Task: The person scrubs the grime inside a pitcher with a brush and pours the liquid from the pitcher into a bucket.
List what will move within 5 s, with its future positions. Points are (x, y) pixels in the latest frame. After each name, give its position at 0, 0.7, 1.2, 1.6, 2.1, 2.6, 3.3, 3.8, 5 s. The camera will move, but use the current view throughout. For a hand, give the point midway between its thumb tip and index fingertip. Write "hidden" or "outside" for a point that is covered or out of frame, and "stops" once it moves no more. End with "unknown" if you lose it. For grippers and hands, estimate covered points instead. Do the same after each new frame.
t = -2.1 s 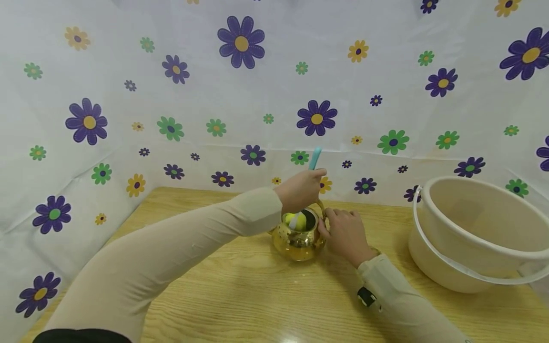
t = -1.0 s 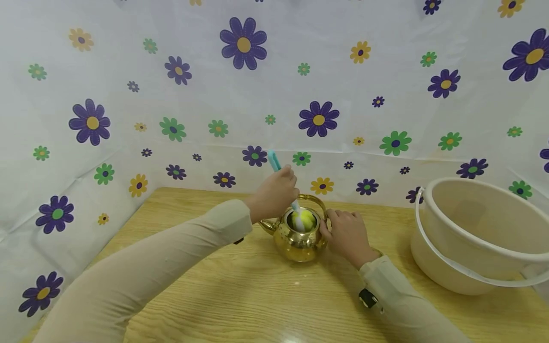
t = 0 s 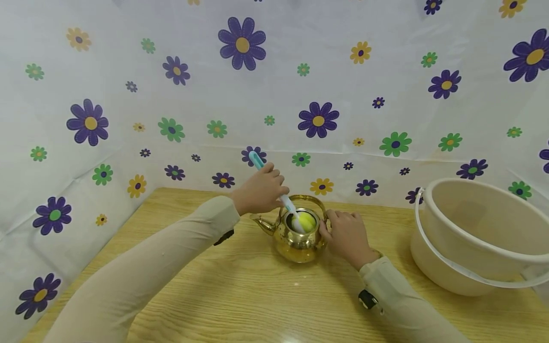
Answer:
sponge brush with teal handle: (282, 194) (286, 192) (295, 190) (303, 191) (307, 191) (307, 191) (303, 191) (293, 192) (276, 199)
left hand: (276, 199) (279, 199) (286, 198) (290, 198) (292, 195) (292, 192) (291, 190) (282, 192) (272, 203)

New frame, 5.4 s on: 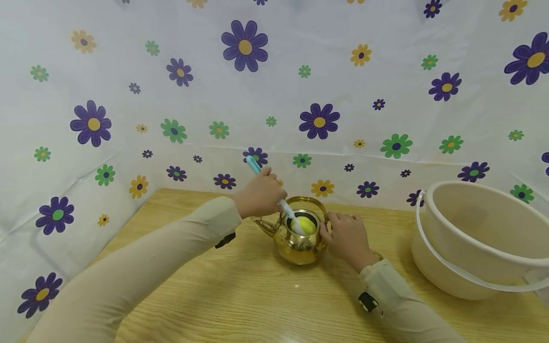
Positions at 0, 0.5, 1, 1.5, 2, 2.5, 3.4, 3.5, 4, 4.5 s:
sponge brush with teal handle: (280, 198) (286, 193) (300, 191) (310, 192) (316, 195) (315, 194) (287, 194) stops
left hand: (275, 204) (278, 203) (288, 199) (297, 197) (304, 198) (303, 197) (275, 201) stops

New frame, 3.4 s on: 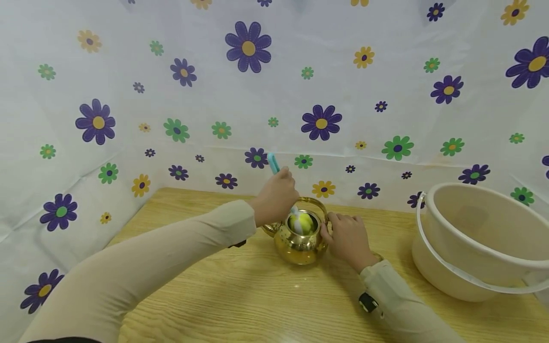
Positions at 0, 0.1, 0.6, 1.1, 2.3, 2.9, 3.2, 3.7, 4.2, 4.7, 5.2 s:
sponge brush with teal handle: (288, 194) (285, 194) (282, 196) (286, 194) (296, 191) (284, 197) (281, 196) (292, 193) (306, 193) (313, 196) (311, 195)
left hand: (276, 201) (276, 200) (276, 199) (280, 200) (286, 193) (279, 201) (277, 203) (284, 200) (291, 199) (298, 195) (298, 195)

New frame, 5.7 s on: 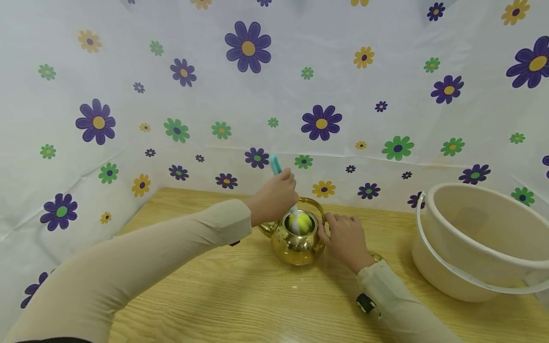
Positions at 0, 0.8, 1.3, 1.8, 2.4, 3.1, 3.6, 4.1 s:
sponge brush with teal handle: (287, 195) (274, 202) (285, 193) (304, 192) (311, 194) (306, 192) (289, 192) (277, 195)
left hand: (276, 199) (270, 205) (279, 201) (290, 195) (298, 197) (295, 194) (280, 197) (270, 197)

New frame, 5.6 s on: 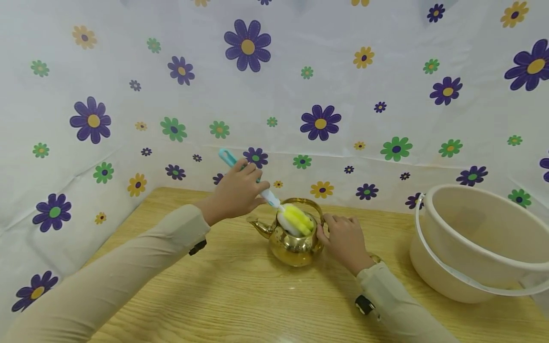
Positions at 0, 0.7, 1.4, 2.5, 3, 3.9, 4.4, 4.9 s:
sponge brush with teal handle: (265, 192) (261, 189) (249, 191) (226, 193) (206, 193) (193, 217) (193, 221) (193, 227)
left hand: (258, 193) (253, 190) (242, 190) (218, 191) (200, 193) (190, 213) (183, 221) (180, 225)

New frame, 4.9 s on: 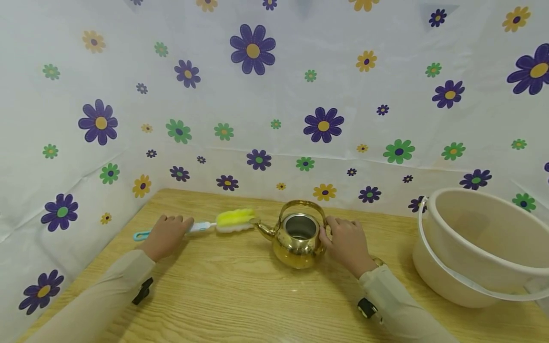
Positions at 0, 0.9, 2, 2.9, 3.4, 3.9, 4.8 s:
left hand: (184, 226) (188, 228) (234, 215) (254, 225) (263, 227) stops

